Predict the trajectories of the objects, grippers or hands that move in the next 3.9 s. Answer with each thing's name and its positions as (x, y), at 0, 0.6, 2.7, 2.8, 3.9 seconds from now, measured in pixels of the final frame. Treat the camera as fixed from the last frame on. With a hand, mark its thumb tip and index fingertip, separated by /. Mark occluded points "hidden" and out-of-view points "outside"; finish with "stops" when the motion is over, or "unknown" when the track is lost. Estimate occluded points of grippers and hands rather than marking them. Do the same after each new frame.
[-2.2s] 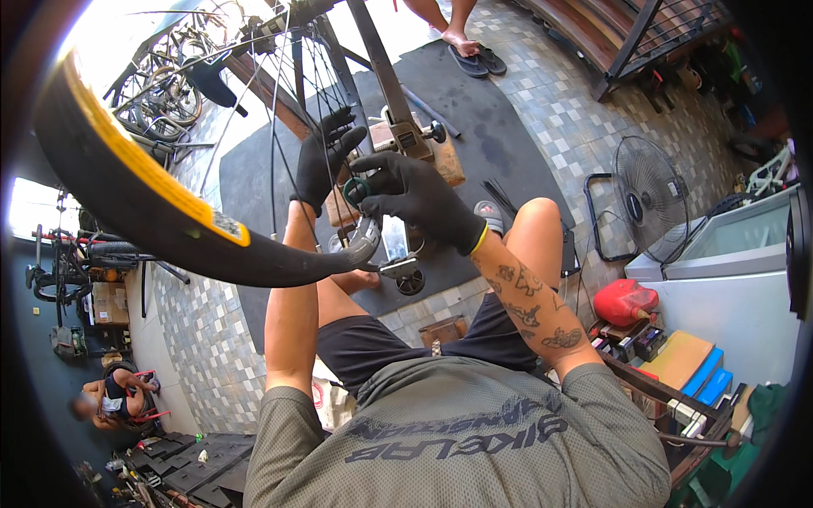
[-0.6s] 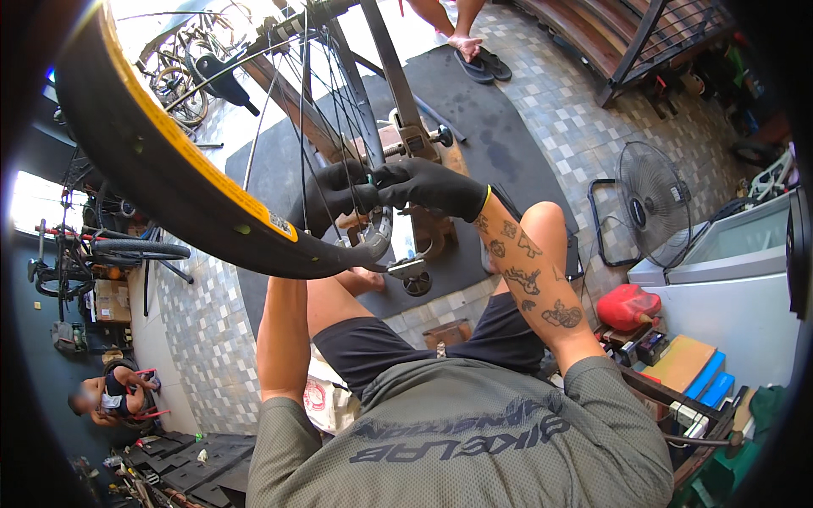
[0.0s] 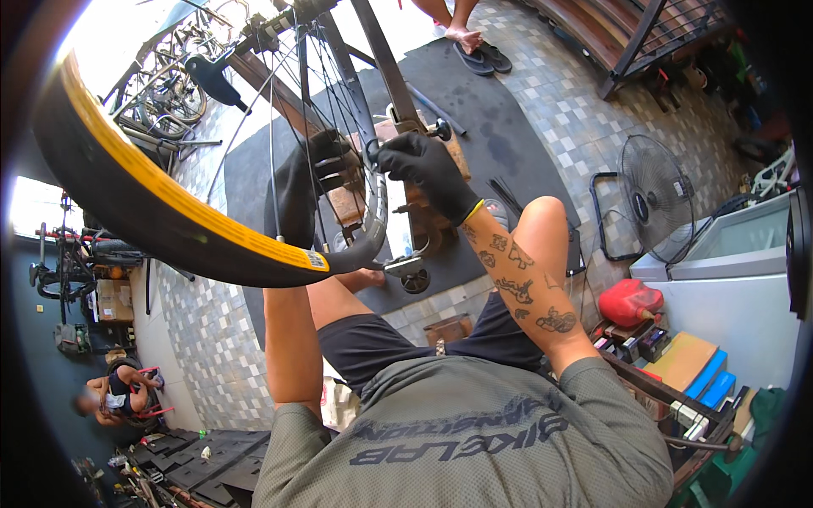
small round green spoke wrench: (373, 151) (362, 177) (368, 163) (366, 169) (364, 181)
left hand: (321, 147)/(337, 138) (358, 141)/(355, 127) (336, 141)/(358, 140) (335, 140)/(359, 139) (330, 157)/(343, 155)
right hand: (384, 166)/(381, 158) (373, 188)/(369, 172) (384, 175)/(378, 166) (381, 187)/(374, 178) (370, 186)/(354, 162)

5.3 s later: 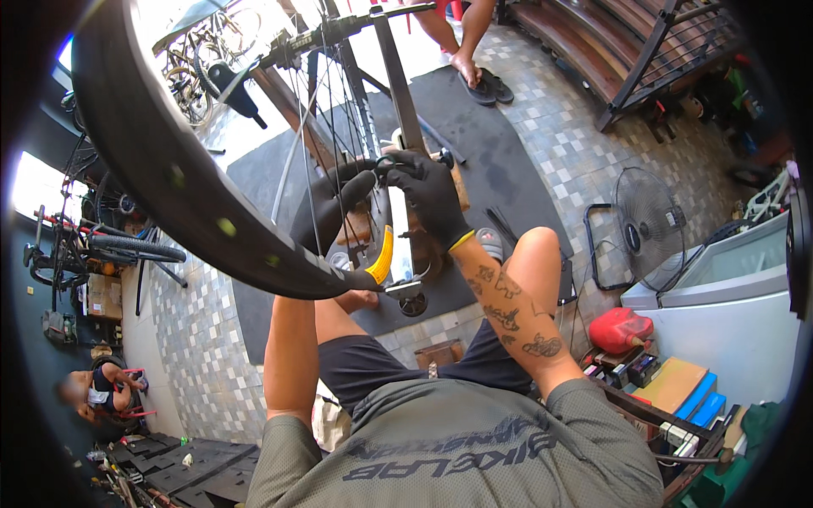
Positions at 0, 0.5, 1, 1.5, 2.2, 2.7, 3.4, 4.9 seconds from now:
black spoked bicycle wheel with yellow label: (197, 190) (177, 202) (205, 129) (243, 114) (181, 215) (162, 250) (181, 216) (190, 196)
small round green spoke wrench: (384, 168) (373, 200) (376, 198) (374, 211) (370, 200) (365, 209) (369, 209) (375, 192)
left hand: (366, 175)/(372, 168) (369, 170)/(371, 152) (363, 188)/(366, 187) (383, 194)/(375, 198) (372, 167)/(373, 151) (372, 149)/(367, 132) (371, 149)/(358, 135) (383, 206)/(365, 206)
right hand: (388, 173)/(385, 155) (383, 206)/(376, 185) (377, 206)/(364, 192) (375, 214)/(378, 177) (380, 207)/(368, 197) (377, 218)/(370, 199) (379, 214)/(371, 194) (383, 217)/(366, 184)

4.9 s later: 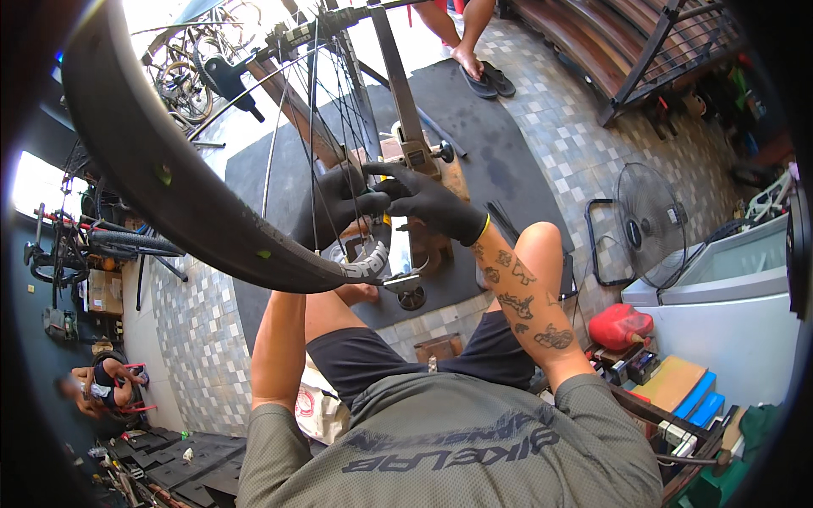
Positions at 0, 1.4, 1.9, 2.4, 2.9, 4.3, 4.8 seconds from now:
black spoked bicycle wheel with yellow label: (188, 190) (179, 231) (176, 233) (183, 233) (183, 225) (390, 118) (343, 131)
small round green spoke wrench: (373, 185) (367, 192) (375, 186) (377, 202) (366, 194) (436, 288) (429, 290)
left hand: (382, 199)/(364, 199) (368, 156)/(359, 144) (364, 191)/(371, 191) (381, 174)/(366, 192) (307, 154)/(327, 148) (342, 188)/(361, 180) (138, 242)/(213, 195)
right hand: (382, 210)/(365, 177) (380, 199)/(372, 182) (373, 202)/(360, 180) (364, 206)/(380, 173) (376, 202)/(358, 180) (426, 304)/(418, 286) (418, 313)/(414, 284)

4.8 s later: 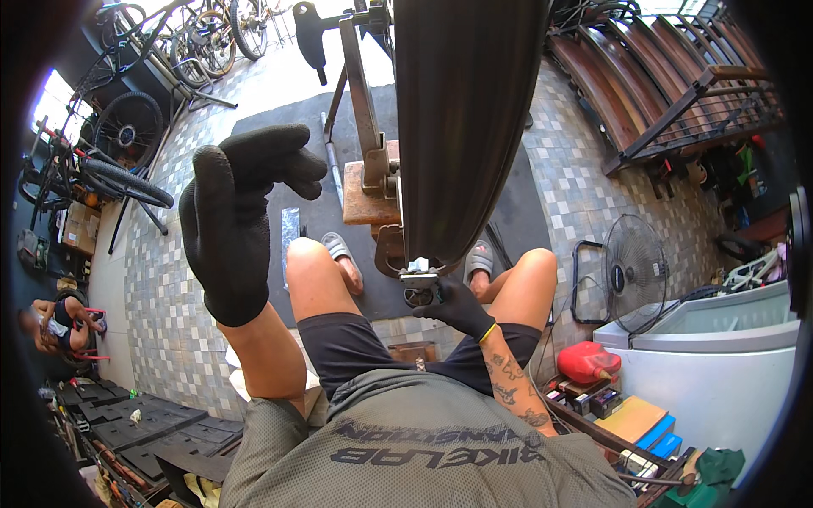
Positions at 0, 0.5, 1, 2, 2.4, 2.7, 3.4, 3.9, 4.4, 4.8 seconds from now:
black spoked bicycle wheel with yellow label: (464, 121) (464, 124) (468, 125) (478, 127) (476, 127) (473, 127) (481, 129) (483, 131) (480, 131) (473, 135)
small round green spoke wrench: (432, 292) (435, 295) (434, 295) hidden hidden hidden hidden (447, 298) (441, 306) (440, 306)
left hand: (185, 157)/(290, 135) (226, 145)/(311, 135) (256, 134)/(326, 130) (392, 150)/(396, 142) (394, 147)/(400, 138) (394, 149)/(398, 140) (396, 151)/(402, 145) (334, 131)/(381, 121) (387, 140)/(397, 129) (401, 141)/(417, 125)
right hand: (417, 312)/(417, 284) (415, 311)/(422, 279) (413, 310)/(424, 279) (450, 285)/(448, 285) (446, 290)/(445, 291) (448, 290)/(446, 294) (444, 292)/(441, 298) (445, 292)/(443, 295) (443, 302)/(443, 295) (438, 303)/(439, 309)

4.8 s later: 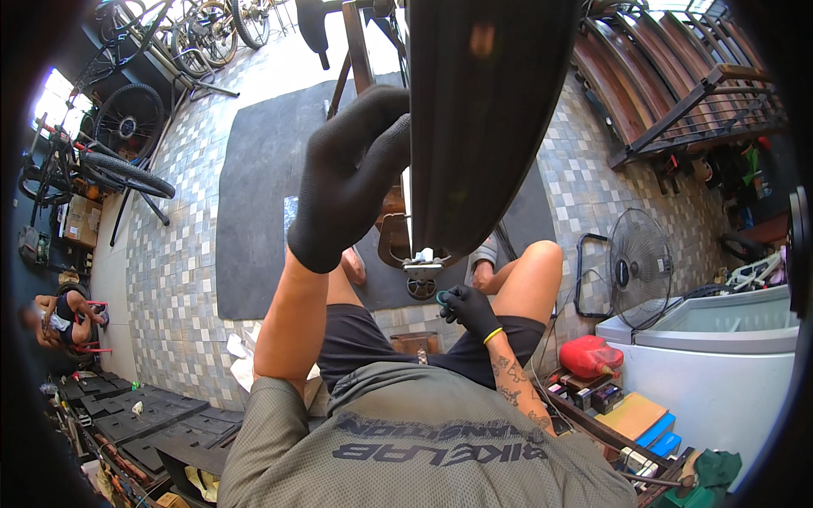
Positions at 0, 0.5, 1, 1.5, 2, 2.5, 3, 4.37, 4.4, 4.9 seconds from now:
black spoked bicycle wheel with yellow label: (483, 121) (475, 128) (466, 128) (398, 117) (213, 144) (213, 153) (212, 145) (459, 123) stops
small round green spoke wrench: (443, 297) (446, 290) (443, 291) (450, 284) (434, 157) (434, 159) (435, 163) hidden hidden hidden
left hand: (406, 126)/(424, 109) (409, 127)/(402, 91) (398, 133)/(398, 114) (413, 133)/(413, 126) (405, 135)/(407, 137) (383, 128)/(397, 128) (413, 138)/(417, 144) (414, 173)/(417, 167) (414, 172)/(416, 166) (395, 148)/(403, 140)
right hand: (442, 294)/(443, 300) (450, 287)/(446, 291) (448, 290)/(444, 291) (455, 283)/(451, 283) (438, 171)/(432, 164) (439, 177)/(435, 168) (439, 180)/(436, 170) (428, 186)/(410, 158) (429, 186)/(412, 158) (447, 178)/(443, 159)

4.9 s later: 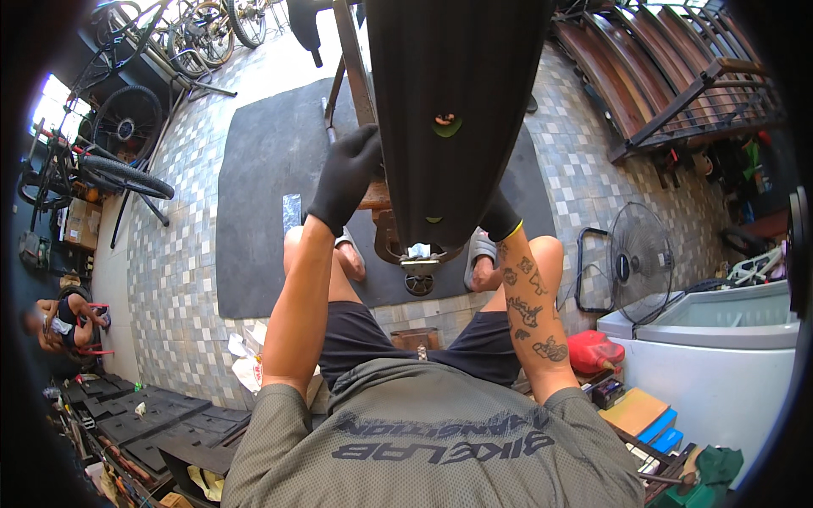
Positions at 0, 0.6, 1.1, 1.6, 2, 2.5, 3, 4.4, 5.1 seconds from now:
black spoked bicycle wheel with yellow label: (451, 121) (466, 118) (472, 118) (303, 106) (209, 137) (236, 119) (473, 109) (214, 137) (450, 110)
small round green spoke wrench: hidden hidden hidden (416, 170) (409, 173) hidden hidden (429, 150) hidden
left hand: (390, 143)/(399, 136) (416, 133)/(418, 124) (417, 135)/(420, 125) (373, 141)/(378, 148) (404, 166)/(410, 173) (414, 164)/(393, 171) (422, 141)/(420, 117) (417, 139)/(416, 131) (425, 156)/(424, 142)
right hand: (442, 173)/(438, 154) (434, 187)/(436, 176) (432, 186)/(434, 180) (417, 182)/(407, 169) (416, 188)/(401, 177) (423, 184)/(412, 173) (463, 167)/(458, 155) (431, 163)/(431, 156) (432, 165)/(431, 158)

